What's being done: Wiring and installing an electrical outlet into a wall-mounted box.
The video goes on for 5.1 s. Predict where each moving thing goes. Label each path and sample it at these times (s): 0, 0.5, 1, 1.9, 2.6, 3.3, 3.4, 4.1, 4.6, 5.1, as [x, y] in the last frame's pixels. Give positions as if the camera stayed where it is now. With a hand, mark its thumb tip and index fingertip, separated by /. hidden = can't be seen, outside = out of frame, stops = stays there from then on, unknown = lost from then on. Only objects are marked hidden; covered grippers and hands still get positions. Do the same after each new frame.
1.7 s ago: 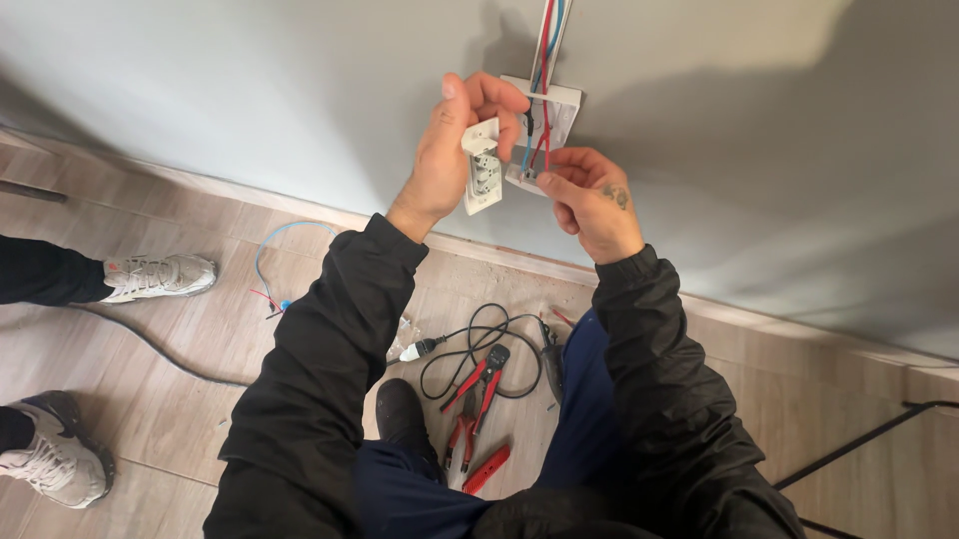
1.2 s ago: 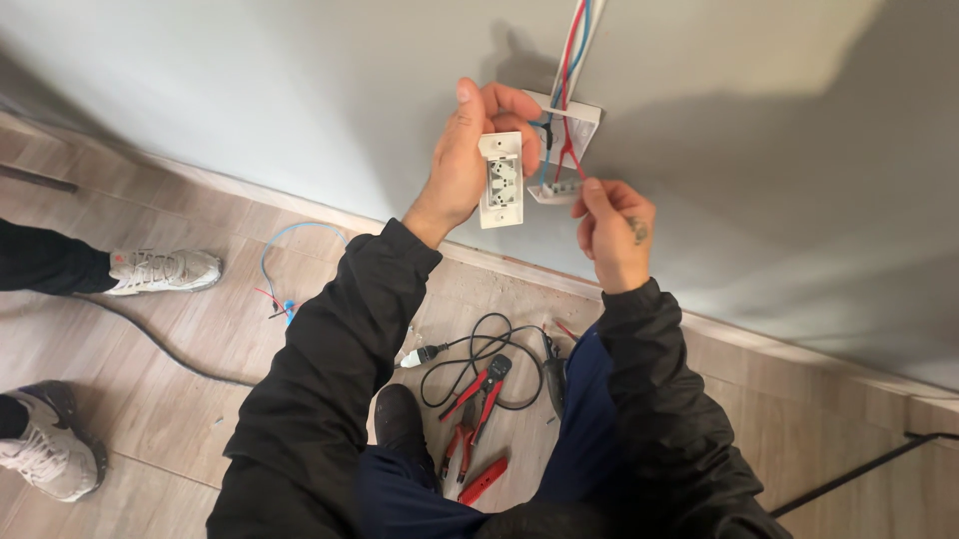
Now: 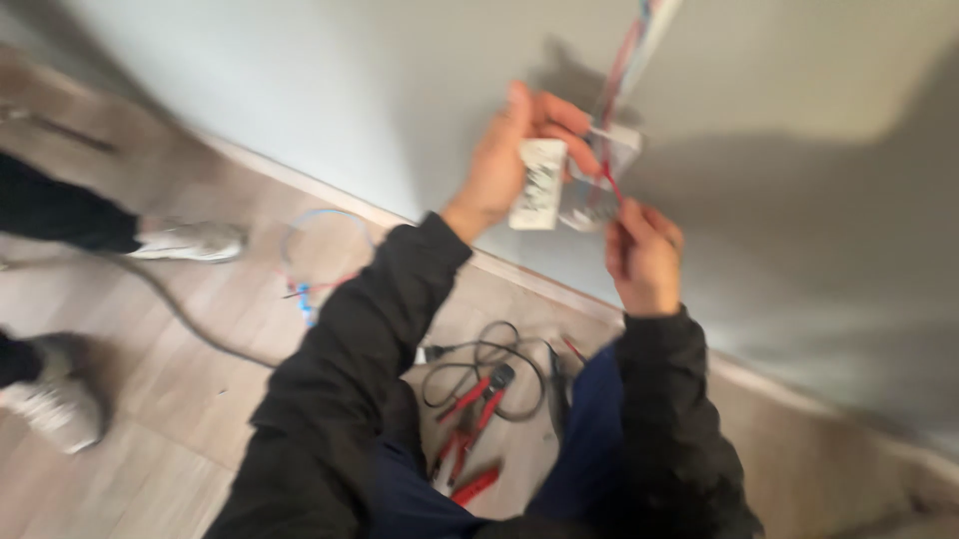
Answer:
white outlet faceplate module: [538, 184] [441, 308] [409, 329] [442, 367] [498, 230] [543, 211] [542, 211] [533, 202] [548, 235] [516, 203]
red screwdriver with black cap: [574, 349] hidden hidden [604, 380] [683, 377] [734, 465] [716, 431] [599, 264] [634, 251] [583, 327]
red electrical wire: [605, 162] [602, 208] [589, 232] [637, 189] stops
left hand: [512, 87]/[579, 130] [426, 209]/[478, 263] [394, 257]/[438, 283] [423, 320]/[453, 332] [480, 198]/[526, 188] [515, 197]/[556, 173] [513, 197]/[551, 172] [498, 200]/[524, 159] [546, 260]/[533, 203] [532, 237]/[497, 190]
right hand: [631, 204]/[621, 215] [609, 239]/[605, 251] [601, 276]/[591, 291] [602, 398]/[610, 393] [686, 386]/[692, 376] [706, 405]/[688, 425] [680, 389]/[676, 416] [563, 247]/[555, 240] [597, 227]/[581, 238] [585, 345]/[582, 315]

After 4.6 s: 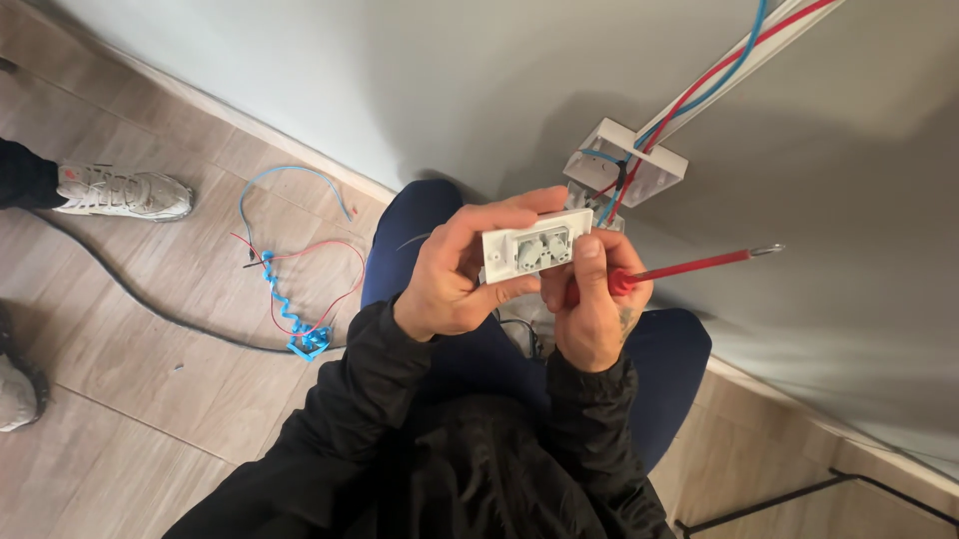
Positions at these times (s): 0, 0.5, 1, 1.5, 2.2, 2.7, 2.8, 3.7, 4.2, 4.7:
white outlet faceplate module: [536, 249] [505, 217] [507, 217] [512, 221] [514, 228] [522, 228] [520, 224] [572, 256] [588, 256] [583, 258]
red screwdriver with black cap: [635, 279] [564, 346] [544, 354] [543, 356] [543, 356] [558, 353] [558, 348] [700, 240] [684, 227] [679, 226]
red electrical wire: [628, 178] [628, 178] [628, 178] [628, 178] [628, 178] [628, 178] [628, 178] [657, 189] stops
left hand: [534, 282]/[524, 216] [521, 259]/[482, 199] [522, 248]/[477, 202] [525, 248]/[481, 209] [526, 254]/[480, 217] [539, 258]/[494, 212] [541, 255]/[504, 208] [562, 270]/[565, 219] [576, 259]/[575, 204] [571, 258]/[572, 207]
right hand: [593, 242]/[572, 249] [567, 373]/[564, 336] [557, 377]/[545, 338] [555, 378]/[542, 340] [554, 374]/[540, 337] [566, 373]/[560, 333] [570, 371]/[567, 329] [640, 232]/[649, 210] [633, 235]/[627, 220] [623, 233]/[621, 229]

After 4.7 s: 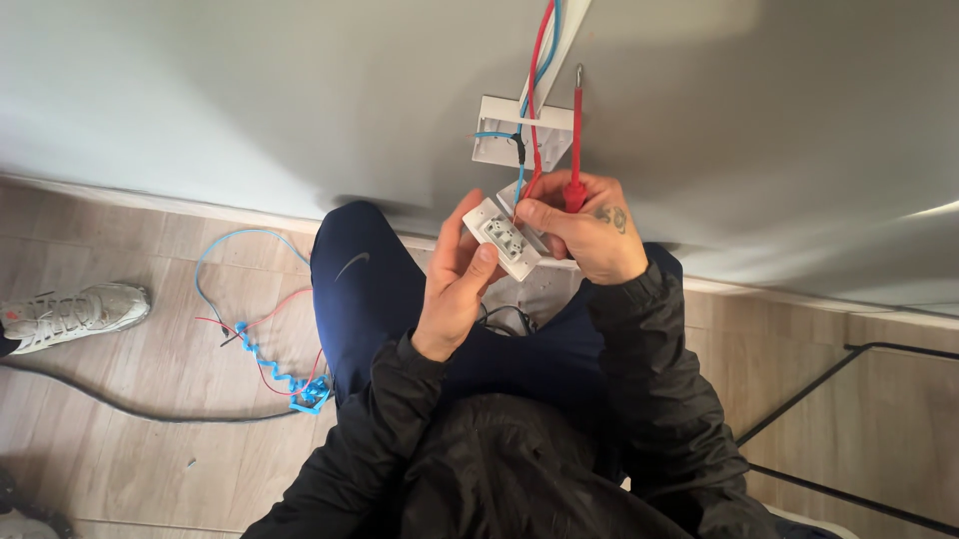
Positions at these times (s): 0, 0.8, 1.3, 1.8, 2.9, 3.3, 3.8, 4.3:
white outlet faceplate module: [502, 240] [538, 232] [539, 230] [539, 230] [542, 230] [537, 228] [528, 226] [523, 226]
red screwdriver with black cap: [575, 180] [586, 168] [580, 171] [578, 170] [589, 184] [592, 189] [595, 192] [590, 196]
red electrical wire: [536, 154] [555, 151] [549, 149] [547, 144] [553, 154] [559, 156] [563, 156] [569, 157]
left hand: [488, 245]/[477, 194] [527, 242]/[514, 194] [530, 242]/[510, 192] [531, 241]/[512, 193] [544, 243]/[509, 200] stops
right hand: [527, 205]/[526, 200] [546, 201]/[546, 200] [540, 199]/[540, 195] [540, 200]/[539, 195] [544, 210]/[546, 207] stops

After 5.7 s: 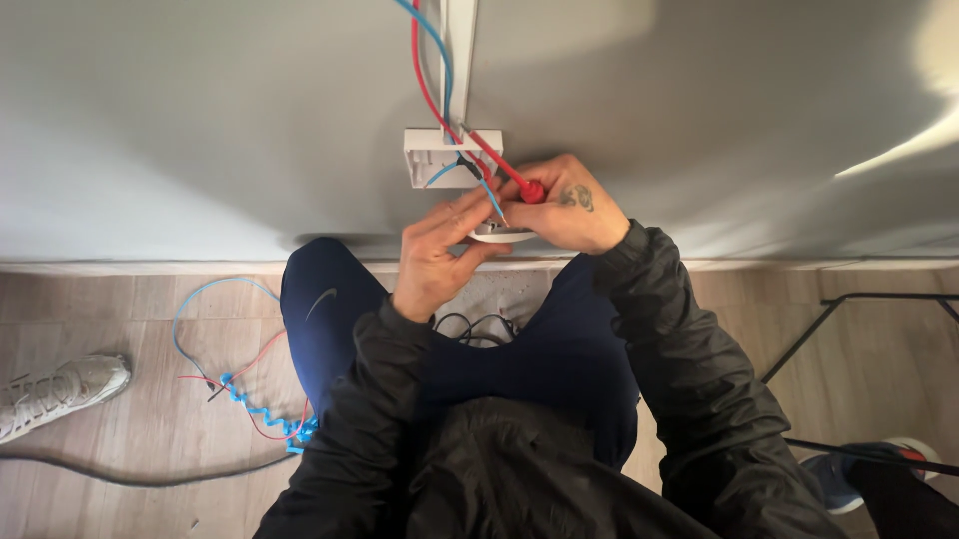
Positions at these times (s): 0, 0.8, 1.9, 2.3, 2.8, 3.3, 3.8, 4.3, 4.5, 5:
red screwdriver with black cap: [524, 186] [656, 276] [560, 253] [563, 253] [567, 253] [558, 263] [579, 267] [588, 247] [590, 244] [582, 245]
left hand: [503, 248]/[494, 193] [497, 251]/[492, 205] [503, 248]/[497, 203] [501, 247]/[497, 205] [502, 246]/[497, 204] [502, 239]/[497, 200] [496, 235]/[496, 201] [487, 237]/[501, 198] stops
right hand: [505, 214]/[496, 210] [671, 294]/[717, 265] [539, 270]/[577, 227] [541, 269]/[582, 225] [545, 268]/[584, 226] [545, 279]/[565, 241] [559, 286]/[595, 253] [567, 262]/[609, 218] [568, 262]/[610, 217] [559, 261]/[603, 215]

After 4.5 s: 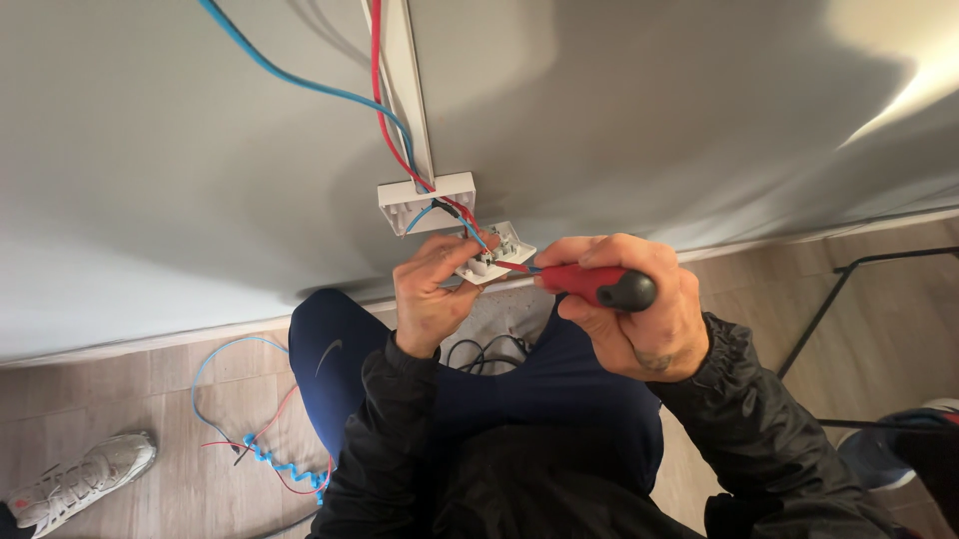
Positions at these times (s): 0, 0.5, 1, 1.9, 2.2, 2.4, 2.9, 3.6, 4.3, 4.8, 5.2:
red screwdriver with black cap: [577, 280] [569, 282] [573, 310] [580, 293] [583, 270] [581, 269] [570, 300] [581, 295] [559, 302] [574, 308] [584, 285]
left hand: [481, 274]/[488, 237] [479, 273]/[489, 237] [495, 270]/[487, 238] [491, 271]/[488, 240] [497, 270]/[489, 243] [498, 272]/[490, 244] [502, 273]/[488, 242] [489, 271]/[484, 238] stops
right hand: [558, 300]/[592, 252] [550, 300]/[585, 251] [554, 314]/[583, 281] [556, 303]/[577, 269] [565, 290]/[601, 245] [566, 284]/[601, 239] [555, 308]/[575, 273] [557, 316]/[593, 270] [543, 314]/[565, 279] [563, 320]/[592, 285] [565, 308]/[599, 259]

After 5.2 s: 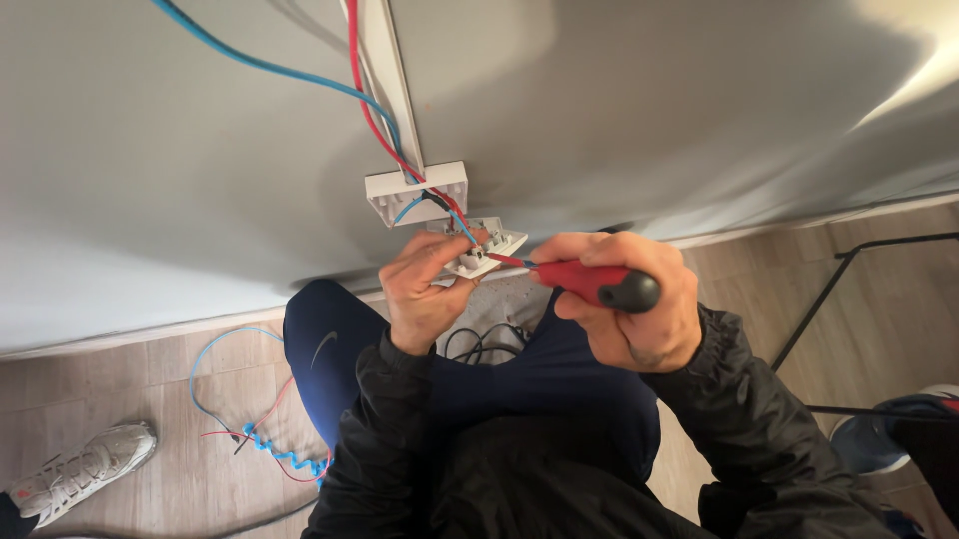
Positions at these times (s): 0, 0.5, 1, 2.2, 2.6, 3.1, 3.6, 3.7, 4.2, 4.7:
white outlet faceplate module: [487, 255] [487, 257] [487, 255] [555, 280] [538, 274] [532, 291] [519, 264] [516, 257] [526, 257] [529, 256]
red screwdriver with black cap: [575, 279] [559, 272] [628, 275] [586, 263] [585, 270] [592, 289] [600, 269] [626, 227] [616, 250] [807, 296]
red electrical wire: [447, 196] [446, 198] [444, 196] [402, 216] [386, 237] [378, 272] stops
left hand: [482, 264]/[476, 233] [488, 266]/[478, 234] [493, 268]/[471, 228] [438, 254]/[443, 230] [435, 280]/[419, 259] [523, 336]/[442, 241] [564, 315]/[488, 194] [562, 308]/[473, 187] [569, 305]/[475, 190] [570, 301]/[474, 193]
right hand: [555, 302]/[591, 251] [539, 288]/[567, 244] [580, 271]/[606, 236] [576, 329]/[521, 224] [542, 332]/[520, 215] [541, 354]/[534, 216] [564, 337]/[553, 239] [584, 294]/[584, 219] [594, 248]/[611, 200] [761, 302]/[793, 262]

